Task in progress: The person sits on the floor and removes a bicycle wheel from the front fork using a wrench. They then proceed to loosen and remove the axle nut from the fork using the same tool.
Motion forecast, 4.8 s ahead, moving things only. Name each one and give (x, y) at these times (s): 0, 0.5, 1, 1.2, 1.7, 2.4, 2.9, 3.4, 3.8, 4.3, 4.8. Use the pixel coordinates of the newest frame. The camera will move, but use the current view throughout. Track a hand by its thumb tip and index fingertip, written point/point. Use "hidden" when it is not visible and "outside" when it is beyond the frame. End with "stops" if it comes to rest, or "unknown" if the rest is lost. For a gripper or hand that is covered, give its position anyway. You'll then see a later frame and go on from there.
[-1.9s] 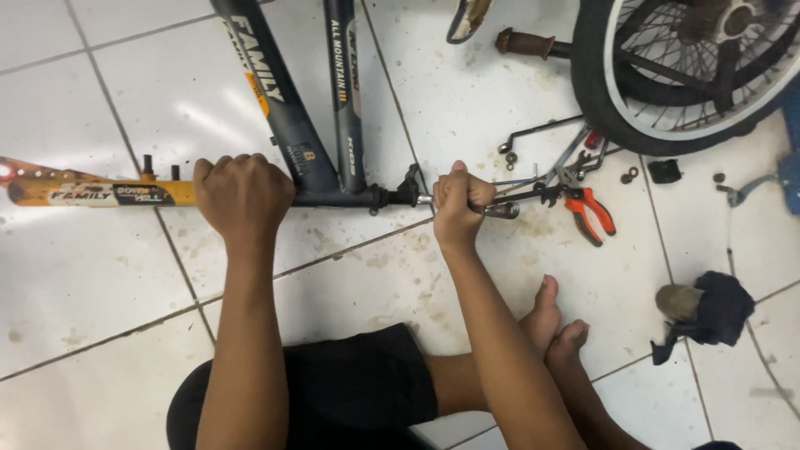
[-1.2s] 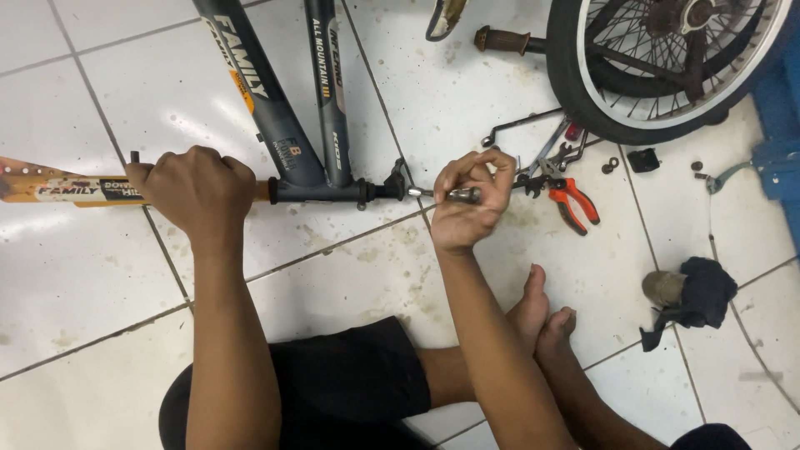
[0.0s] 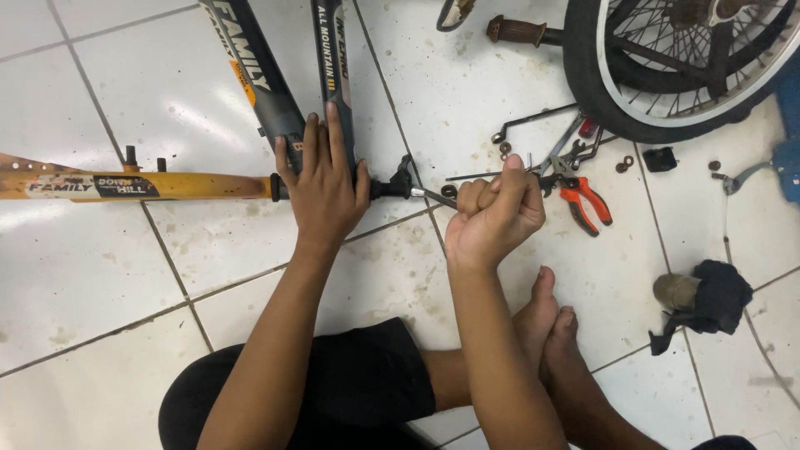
silver offset ring wrench: (465, 206) (470, 196) (464, 171) (459, 170) (447, 139) (436, 111) (430, 115) (450, 142) (461, 173) (476, 190) (465, 215)
dark gray bicycle frame with yellow fork: (298, 165) (297, 168) (295, 165) (293, 164) (290, 163) (286, 161) (286, 154) (279, 157) (279, 158) stops
left hand: (361, 159)/(330, 104) (353, 164)/(324, 109) (351, 158)/(319, 106) (351, 156)/(318, 106) (347, 156)/(312, 103) (346, 155)/(307, 102) (348, 153)/(305, 98) (346, 152)/(304, 98) (348, 155)/(303, 98) stops
right hand: (519, 163)/(500, 197) (506, 131)/(488, 175) (496, 96)/(497, 149) (492, 94)/(493, 146) (482, 33)/(467, 79) outside/(448, 48) (433, 21)/(428, 39) (473, 70)/(453, 83) (509, 137)/(489, 144) (551, 188)/(524, 192) (515, 224)/(485, 234)

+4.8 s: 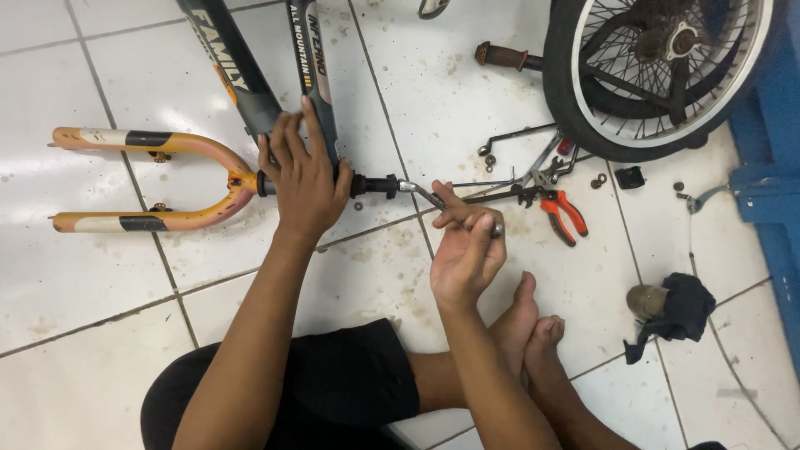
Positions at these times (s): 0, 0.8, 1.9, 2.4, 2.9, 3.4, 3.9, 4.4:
silver offset ring wrench: (450, 209) (452, 227) (425, 234) (438, 238) (422, 237) (420, 232) stops
dark gray bicycle frame with yellow fork: (281, 155) (298, 157) (288, 152) stops
left hand: (345, 159)/(305, 101) (401, 198)/(399, 172) (390, 195)/(393, 171) (386, 196)/(393, 168) (387, 196)/(393, 166) (391, 203)/(391, 166) (388, 211)/(394, 175) (392, 210)/(395, 179)
right hand: (495, 217)/(468, 226) (513, 232)/(490, 249) (430, 258)/(437, 272) (442, 242)/(432, 254) (428, 230)/(422, 256) (426, 226)/(402, 242) (424, 226)/(402, 248) (419, 225)/(402, 262)

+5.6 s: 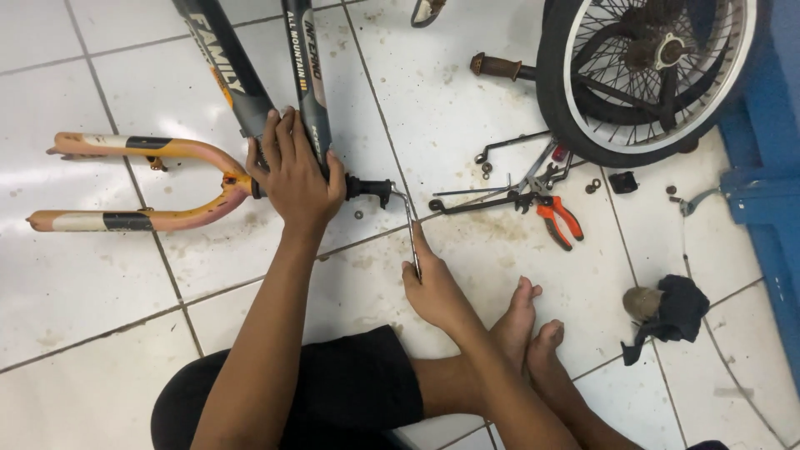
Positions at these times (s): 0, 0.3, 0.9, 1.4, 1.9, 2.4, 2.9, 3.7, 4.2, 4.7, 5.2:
silver offset ring wrench: (412, 238) (426, 236) (429, 234) (423, 238) (418, 237) (412, 239) (421, 233) (436, 202) (429, 205) (423, 194) (415, 204)
dark gray bicycle frame with yellow fork: (281, 160) (302, 159) (303, 156) (295, 157) (295, 154) (293, 149) (279, 154) (290, 164) (287, 166) (287, 163) (277, 163)
left hand: (331, 150)/(299, 113) (286, 164)/(243, 142) (250, 175)/(246, 200) (238, 179)/(238, 197) (237, 178)/(238, 194) (237, 173)/(238, 189) (340, 203)/(319, 143) (390, 211)/(403, 179) (392, 207)/(398, 192) (290, 140)/(280, 124) (224, 146)/(177, 131)
right hand: (406, 267)/(417, 224) (422, 263)/(431, 222) (425, 272)/(430, 233) (421, 276)/(426, 235) (413, 263)/(421, 232) (407, 258)/(417, 228) (417, 251)/(413, 238) (449, 211)/(456, 220) (434, 209)/(424, 202) (408, 192)/(415, 166) (399, 201)/(418, 188)

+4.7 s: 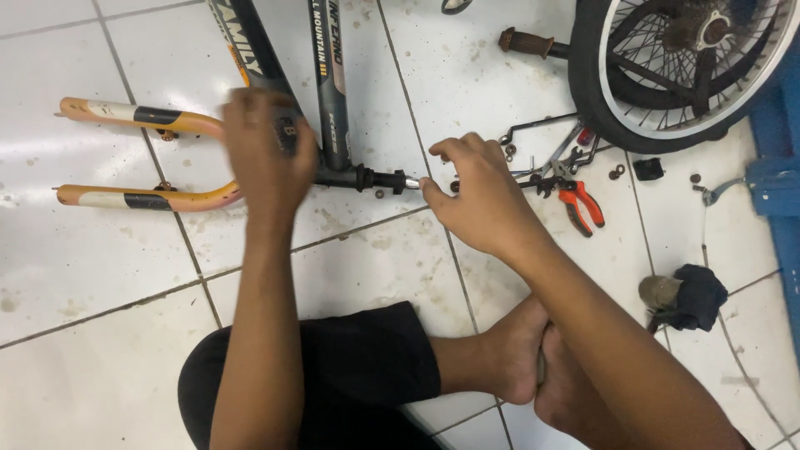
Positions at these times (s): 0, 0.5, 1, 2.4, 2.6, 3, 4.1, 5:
silver offset ring wrench: (444, 186) (434, 196) (433, 200) (436, 200) (445, 207) (444, 206) (430, 211) (431, 196)
dark gray bicycle frame with yellow fork: (298, 148) (284, 146) (293, 144) (289, 141) (292, 145) (288, 136) (302, 137) (288, 132)
left hand: (300, 122)/(291, 105) (229, 126)/(179, 108) (240, 122)/(229, 136) (238, 94)/(207, 65) (365, 204)/(325, 97) (290, 186)/(220, 108) (250, 169)/(233, 133) (257, 165)/(238, 120)
right hand: (428, 184)/(435, 155) (418, 193)/(437, 179) (434, 164)/(429, 205) (437, 187)/(434, 234) (437, 186)/(439, 244) (438, 185)/(438, 242) (455, 206)/(465, 239) (439, 166)/(455, 208)

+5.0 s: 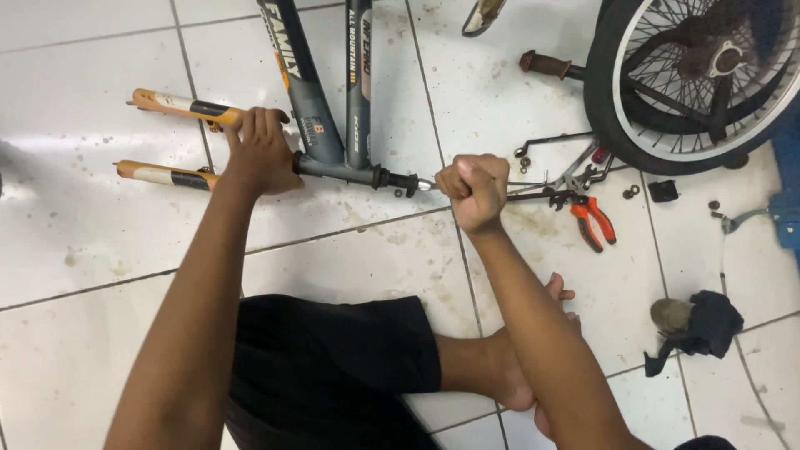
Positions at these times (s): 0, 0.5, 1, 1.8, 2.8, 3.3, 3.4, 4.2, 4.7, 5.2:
silver offset ring wrench: (452, 186) (451, 192) (472, 207) (486, 199) (489, 200) (499, 199) (496, 191) (502, 183) (498, 182) (503, 176)
dark gray bicycle frame with yellow fork: (324, 143) (322, 141) (337, 143) (356, 160) (350, 165) stops
left hand: (298, 168)/(285, 128) (403, 208)/(400, 168) (439, 195)/(436, 176) (457, 201)/(447, 189) (442, 209)/(417, 193) (441, 213)/(420, 192) (441, 213)/(420, 191) (456, 204)/(416, 197) (453, 202)/(417, 198) (447, 210)/(419, 195)
right hand: (460, 160)/(472, 198) (486, 189)/(456, 218) (467, 201)/(440, 188) (479, 213)/(484, 210) (481, 193)/(475, 204) (516, 178)/(492, 181) (527, 157)/(500, 197) (561, 141)/(534, 176) (544, 142)/(511, 180) (519, 125)/(515, 178)

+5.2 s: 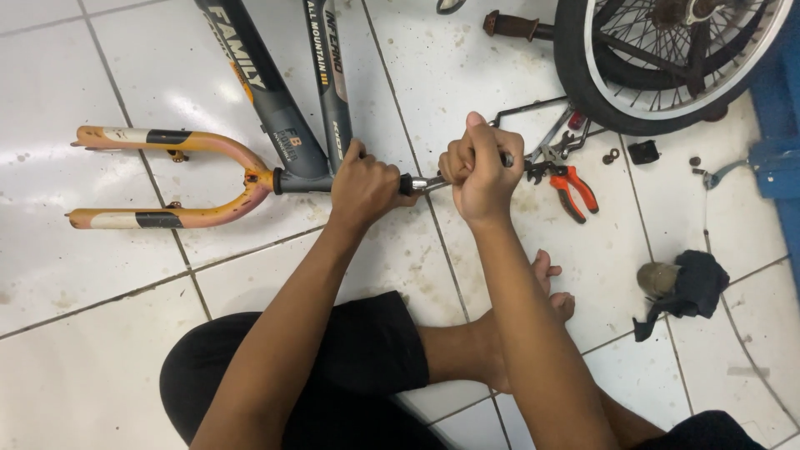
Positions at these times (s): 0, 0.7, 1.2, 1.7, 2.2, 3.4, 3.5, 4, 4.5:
silver offset ring wrench: (460, 172) (457, 179) (419, 187) (463, 176) (463, 179) (460, 169) (460, 169) (460, 175) (452, 179)
left hand: (415, 198)/(383, 184) (409, 196)/(382, 180) (391, 164)/(383, 176) (431, 191)/(391, 182) (417, 188)/(394, 182) (399, 189)/(395, 176) (398, 186)/(395, 175) (385, 190)/(388, 164) (239, 152)/(243, 191)
right hand: (475, 112)/(474, 174) (474, 130)/(469, 188) (378, 154)/(398, 207) (532, 128)/(497, 180) (493, 135)/(474, 177) (468, 120)/(468, 183) (468, 123)/(468, 179) (470, 131)/(470, 185) (464, 134)/(460, 191)

